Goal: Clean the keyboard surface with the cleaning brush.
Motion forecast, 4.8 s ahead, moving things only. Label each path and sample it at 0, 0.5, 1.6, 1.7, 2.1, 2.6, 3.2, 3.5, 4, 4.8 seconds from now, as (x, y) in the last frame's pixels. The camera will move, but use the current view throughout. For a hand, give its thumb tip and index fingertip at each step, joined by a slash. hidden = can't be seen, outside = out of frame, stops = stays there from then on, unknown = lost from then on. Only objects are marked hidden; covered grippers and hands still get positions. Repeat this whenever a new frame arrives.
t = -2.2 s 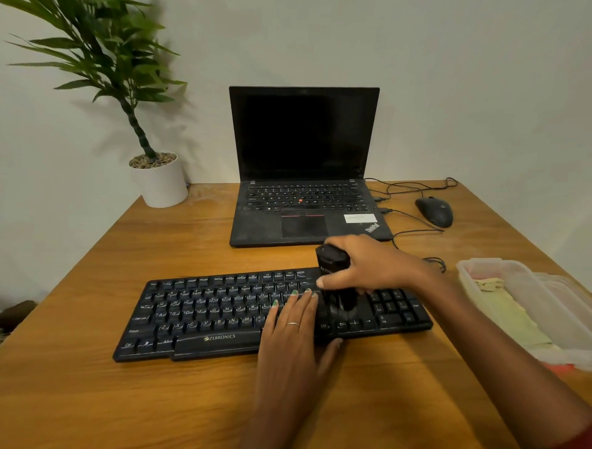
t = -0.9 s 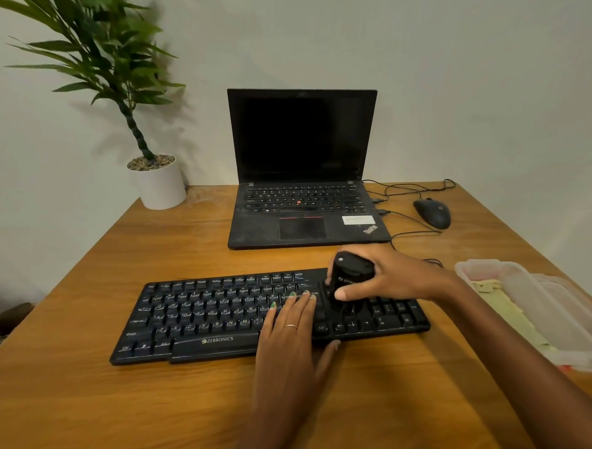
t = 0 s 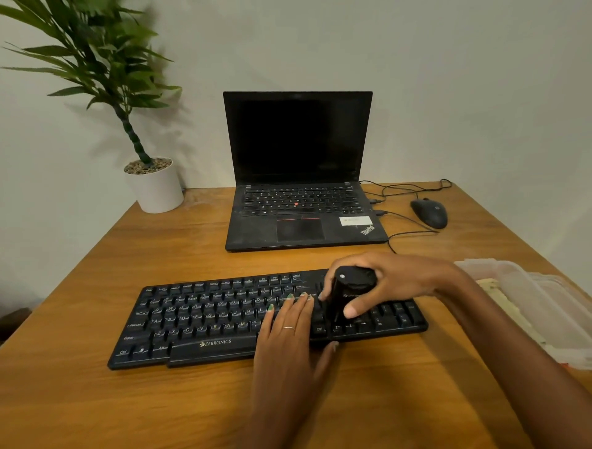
black cleaning brush: (350, 292) (366, 287) (372, 290) (372, 304) (376, 290) (369, 298) (352, 304) (352, 300) (345, 299) (367, 287)
right hand: (348, 305)/(330, 287) (362, 300)/(343, 284) (349, 289)/(358, 273) (348, 299)/(353, 282) (351, 286)/(361, 273) (351, 306)/(346, 293) (334, 311)/(332, 297) (328, 301)/(337, 287) (317, 294)/(326, 275) (344, 280)/(353, 263)

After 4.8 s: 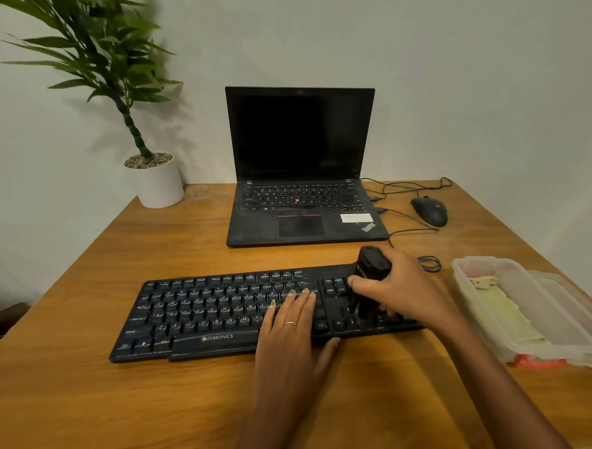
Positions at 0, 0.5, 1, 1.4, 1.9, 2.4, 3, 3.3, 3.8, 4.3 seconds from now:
black cleaning brush: (369, 282) (364, 272) (369, 260) (354, 254) (356, 252) (356, 273) (352, 253) (350, 252) (340, 250) (337, 265)
left hand: (336, 336)/(309, 301) (338, 337)/(309, 302) (337, 335)/(308, 301) (337, 336)/(308, 301) (337, 336)/(308, 301) (336, 335)/(308, 301) (338, 336)/(310, 301) (336, 326)/(307, 301) (338, 336)/(310, 302) (343, 334)/(306, 285)
right hand: (346, 276)/(355, 259) (342, 268)/(356, 254) (351, 250)/(362, 243) (337, 245)/(348, 236) (340, 241)/(351, 229) (334, 262)/(343, 255) (334, 248)/(343, 231) (332, 246)/(345, 220) (323, 248)/(332, 229) (317, 262)/(325, 248)

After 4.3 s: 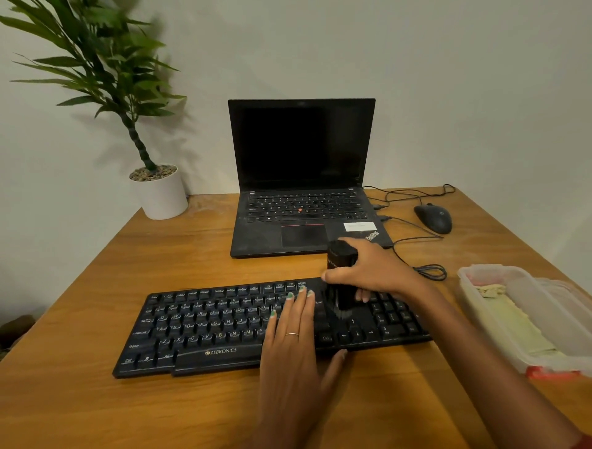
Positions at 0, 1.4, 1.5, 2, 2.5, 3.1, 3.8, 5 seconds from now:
black cleaning brush: (341, 276) (376, 256) (373, 244) (403, 262) (400, 272) (347, 280) (340, 274) (327, 270)
black external keyboard: (275, 325) (278, 320) (277, 320) (277, 320) (295, 336) stops
left hand: (349, 347)/(310, 296) (351, 352)/(308, 297) (350, 351)/(308, 298) (334, 347)/(286, 259) (341, 376)/(307, 265) (351, 380)/(294, 319) stops
right hand: (321, 273)/(329, 259) (359, 254)/(370, 237) (355, 240)/(367, 229) (394, 253)/(409, 251) (387, 264)/(396, 263) (332, 274)/(345, 269) (326, 263)/(338, 263) (309, 267)/(324, 257)

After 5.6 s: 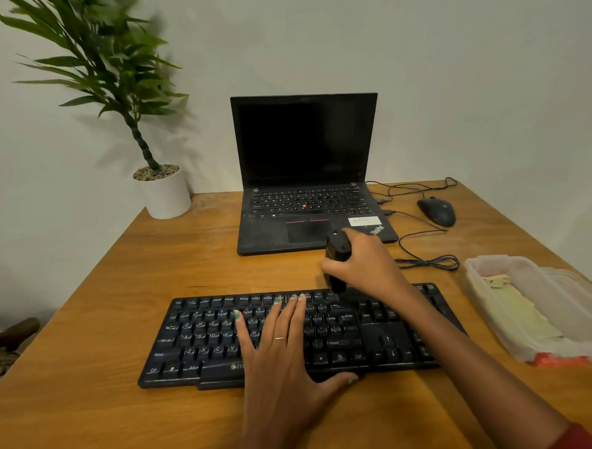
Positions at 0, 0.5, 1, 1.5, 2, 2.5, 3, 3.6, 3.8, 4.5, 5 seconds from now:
right hand: (321, 260)/(333, 253) (322, 261)/(337, 255) (324, 255)/(337, 250) (316, 259)/(328, 248) (314, 254)/(325, 246) (318, 263)/(330, 255) (317, 262)/(330, 259) (320, 269)/(332, 260) (329, 264)/(342, 255) (320, 271)/(333, 265) (323, 272)/(338, 267)

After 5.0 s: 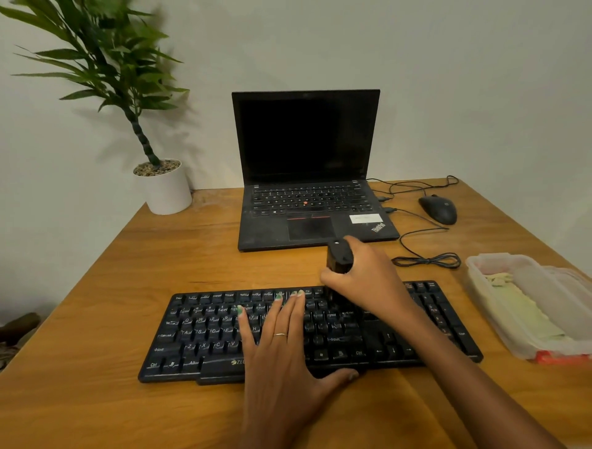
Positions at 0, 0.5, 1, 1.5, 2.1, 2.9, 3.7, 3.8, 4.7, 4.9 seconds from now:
black cleaning brush: (339, 270) (345, 268) (353, 281) (350, 279) (360, 282) (359, 283) (340, 285) (344, 286) (364, 300) (362, 306)
right hand: (324, 269)/(339, 263) (330, 263)/(345, 255) (333, 275)/(350, 272) (329, 274)/(345, 269) (338, 279)/(353, 273) (336, 283)/(355, 277) (318, 291)/(330, 280) (322, 293)/(333, 282) (342, 298)/(351, 291) (339, 302)/(354, 298)

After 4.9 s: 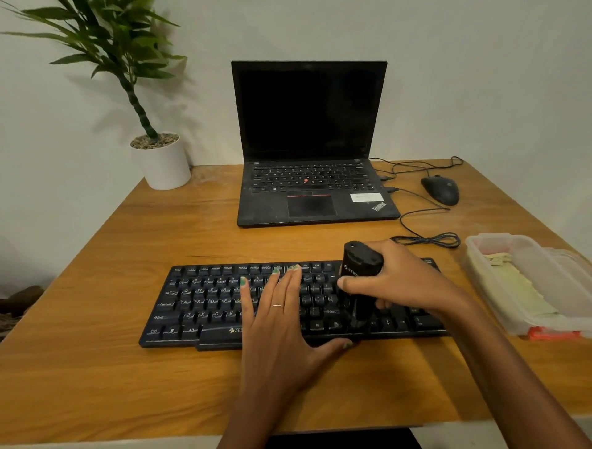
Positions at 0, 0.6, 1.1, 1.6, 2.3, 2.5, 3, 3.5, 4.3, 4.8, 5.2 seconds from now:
black cleaning brush: (359, 280) (361, 281) (359, 291) (373, 288) (364, 296) (364, 286) (360, 295) (365, 277) (352, 252) (335, 238) (329, 236)
right hand: (337, 276)/(351, 274) (337, 276)/(354, 273) (335, 285)/(350, 283) (346, 282)/(359, 282) (337, 290)/(355, 295) (338, 281)/(355, 288) (334, 291)/(349, 291) (341, 270)/(362, 275) (331, 245)/(349, 246) (319, 232)/(335, 233) (313, 230)/(329, 232)

